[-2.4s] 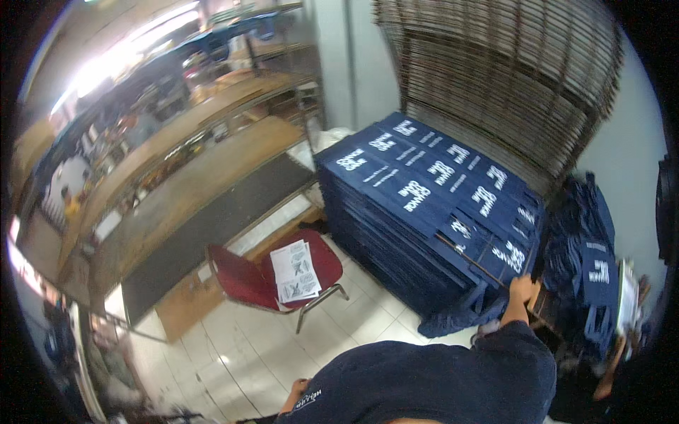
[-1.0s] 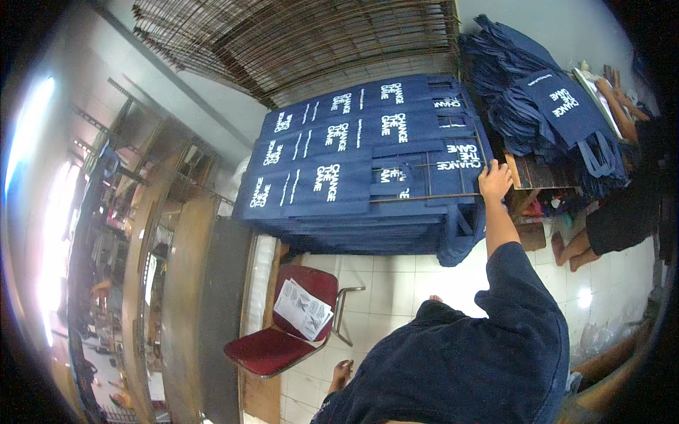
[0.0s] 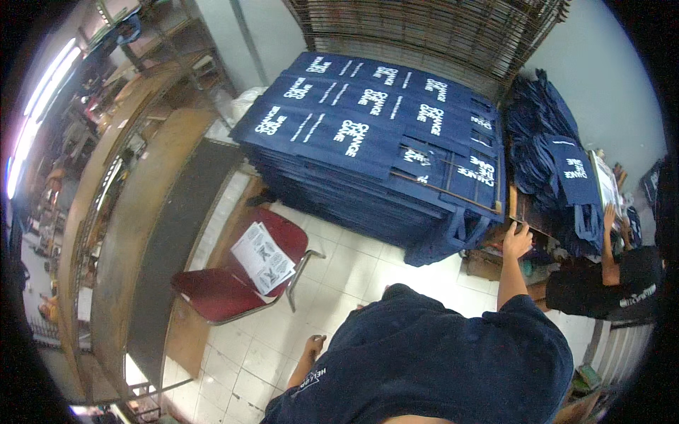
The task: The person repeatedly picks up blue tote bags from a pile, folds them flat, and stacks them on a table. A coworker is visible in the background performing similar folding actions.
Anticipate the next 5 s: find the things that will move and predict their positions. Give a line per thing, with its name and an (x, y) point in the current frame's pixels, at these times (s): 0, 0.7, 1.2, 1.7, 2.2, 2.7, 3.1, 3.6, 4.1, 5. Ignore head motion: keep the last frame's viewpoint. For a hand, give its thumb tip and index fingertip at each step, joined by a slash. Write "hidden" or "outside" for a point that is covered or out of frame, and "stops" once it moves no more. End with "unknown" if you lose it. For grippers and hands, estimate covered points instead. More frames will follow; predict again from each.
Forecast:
navy printed tote bag: (573, 170) (573, 170) (575, 164) (542, 114) (426, 131) (416, 145) (415, 145) (418, 146) (446, 143) (446, 143)
navy printed tote bag: hidden (593, 200) (593, 200) (593, 200) (593, 200) (593, 200) (593, 200) (593, 200) (593, 200) (580, 157)
left hand: (327, 334)/(322, 336) (335, 287)/(332, 286) (398, 248)/(394, 242) (454, 114)/(498, 129) (372, 143)/(375, 145) (360, 168)/(360, 161) (356, 169)/(356, 164) (356, 168)/(354, 162) (364, 162)/(356, 148) (565, 180)/(559, 172)
right hand: (515, 223)/(526, 222) (557, 245)/(555, 247) (566, 187)/(562, 193) (605, 176)/(604, 165) (482, 181)/(488, 169) (461, 198)/(466, 202) (462, 199)/(462, 207) (462, 200)/(460, 214) (557, 216)/(551, 222) (563, 196)/(559, 196)

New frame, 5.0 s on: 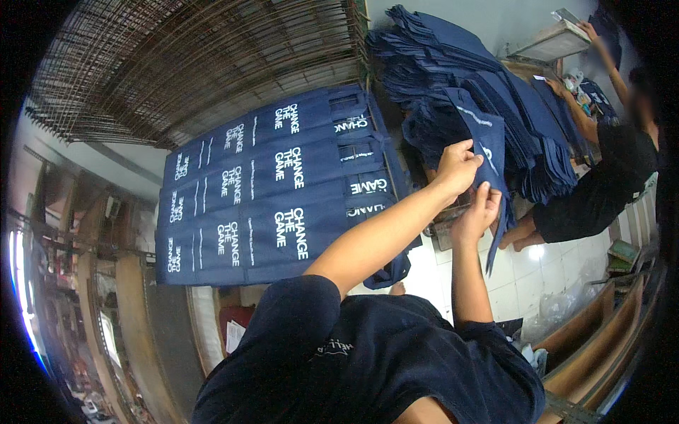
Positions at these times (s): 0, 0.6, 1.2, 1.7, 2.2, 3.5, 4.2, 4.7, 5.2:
navy printed tote bag: (485, 146) (372, 109) (342, 117) stops
navy printed tote bag: hidden hidden hidden hidden hidden (563, 101) (508, 96) (469, 128) (362, 196)
left hand: (483, 156)/(472, 141) (353, 137)/(344, 115) (307, 151)/(294, 136) (269, 267)/(250, 257) (288, 290)/(277, 280) (328, 261)/(321, 248) (347, 264)/(342, 249) (450, 145)/(452, 142) (341, 223)/(341, 215)
right hand: (488, 183)/(482, 184) (427, 181)/(424, 179) (393, 154)/(398, 140) (385, 147)/(392, 132) (387, 144)/(392, 130) (535, 165)/(533, 164) (527, 126)/(512, 128) (460, 165)/(448, 155) (412, 252)/(406, 240)

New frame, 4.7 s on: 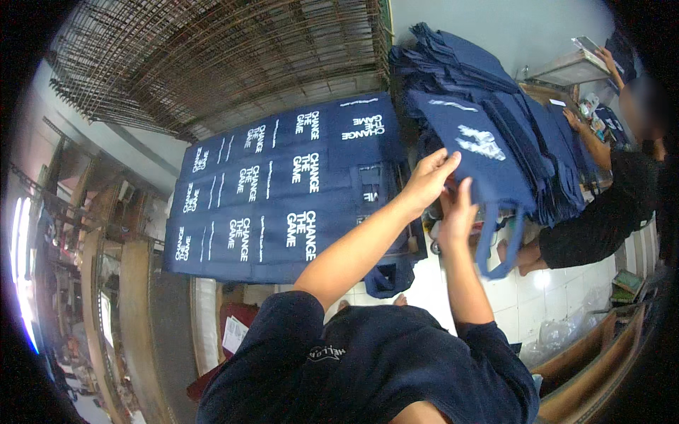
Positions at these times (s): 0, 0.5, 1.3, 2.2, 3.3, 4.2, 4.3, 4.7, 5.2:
navy printed tote bag: (478, 143) (373, 203) stops
metal wire drying shelf: hidden hidden hidden hidden (276, 43) (248, 66) (246, 68) (286, 154) (280, 182)
navy printed tote bag: hidden hidden hidden hidden hidden (575, 126) (575, 126) (509, 116) (512, 104)
left hand: (459, 159)/(461, 157) (350, 228)/(351, 221) (346, 233)/(336, 213) (315, 171)/(295, 134) (227, 17)/outside (188, 52)/(177, 40) (189, 56)/(179, 44) (251, 205)/(234, 215) (306, 262)/(289, 260)
right hand: (468, 179)/(457, 169) (417, 262)/(411, 251) (443, 263)/(448, 253) (451, 290)/(459, 285) (460, 326)/(468, 323) (542, 197)/(534, 192) (548, 193)/(537, 188) (559, 163)/(541, 152) (528, 98)/(532, 84)

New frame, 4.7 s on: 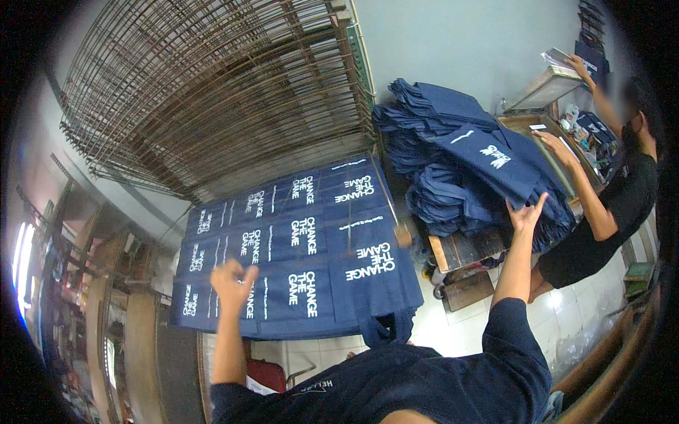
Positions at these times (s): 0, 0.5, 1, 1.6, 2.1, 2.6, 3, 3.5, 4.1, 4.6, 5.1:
metal wire drying shelf: (286, 217) (285, 244) (278, 247) stops
navy printed tote bag: (491, 157) (489, 147) (418, 211) (300, 228) (209, 265) (168, 221) (190, 217) (211, 216) (204, 218) stops
left hand: (256, 267)/(240, 276) (309, 317)/(294, 316) (343, 242)/(309, 193) (236, 182)/(260, 175) (168, 254)/(179, 244) (128, 230)/(137, 221) (176, 351)/(181, 348) (282, 418)/(286, 419) (263, 402)/(266, 404) (279, 379)/(278, 380) (286, 370)/(283, 371)
right hand: (544, 191)/(526, 184) (502, 139)/(506, 123) (452, 159)/(420, 137) (426, 186)/(429, 175) (300, 286)/(296, 277) (210, 228)/(210, 204) (218, 222)/(222, 209) (232, 217)/(238, 208) (224, 216)/(228, 200) (366, 192)/(374, 173) (541, 205)/(528, 206)

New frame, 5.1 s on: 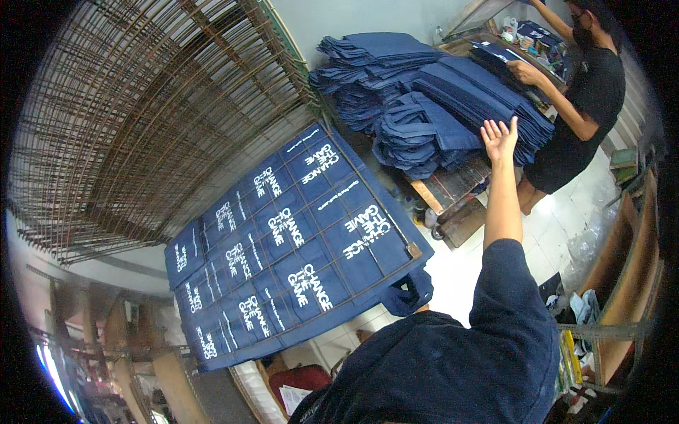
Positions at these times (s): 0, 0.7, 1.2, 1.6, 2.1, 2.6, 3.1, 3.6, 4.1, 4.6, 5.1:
navy printed tote bag: (499, 55) (478, 81) (476, 82) (500, 50) (291, 278) (216, 249) (231, 212) (226, 214) (222, 217) stops
left hand: (327, 368)/(324, 370) (336, 387)/(335, 390) (321, 404)/(319, 407) (349, 296)/(352, 281) (278, 302)/(297, 285) (194, 278)/(194, 267) (231, 354)/(230, 351) (364, 405)/(365, 407) (344, 394)/(344, 392) (338, 382)/(336, 381) (331, 346)/(332, 343)
right hand: (515, 116)/(500, 122) (517, 103)/(526, 107) (516, 96)/(518, 97) (506, 54)/(501, 54) (354, 238)/(346, 208) (264, 210)/(261, 193) (266, 198)/(269, 185) (265, 196)/(266, 189) (264, 196)/(275, 190) (334, 183)/(343, 173) (488, 171)/(487, 169)

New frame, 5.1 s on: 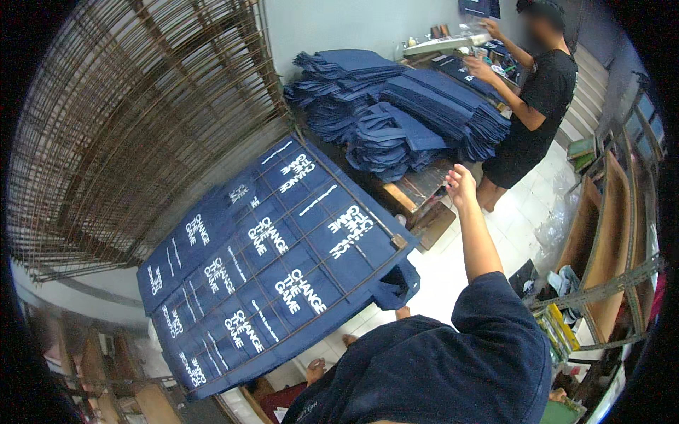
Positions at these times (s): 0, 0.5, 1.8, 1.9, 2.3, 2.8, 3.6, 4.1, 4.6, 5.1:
navy printed tote bag: (467, 72) (467, 72) (363, 177) (356, 195) (258, 185) (254, 186) (249, 189) (246, 193) (239, 200) (241, 194)
left hand: (321, 359)/(322, 357) (334, 372)/(328, 369) (306, 281)/(334, 264) (293, 288)/(306, 273) (204, 254)/(201, 235) (254, 412)/(252, 408) (338, 413)/(336, 416) (350, 413)/(347, 415) (335, 410)/(336, 412) (327, 384)/(329, 385)
right hand: (456, 164)/(454, 164) (481, 119)/(466, 127) (386, 127)/(384, 102) (370, 146)/(365, 116) (301, 156)/(293, 141) (288, 174)/(290, 164) (289, 173)/(290, 165) (289, 178)/(302, 157) (284, 183)/(296, 158) (380, 161)/(384, 145)

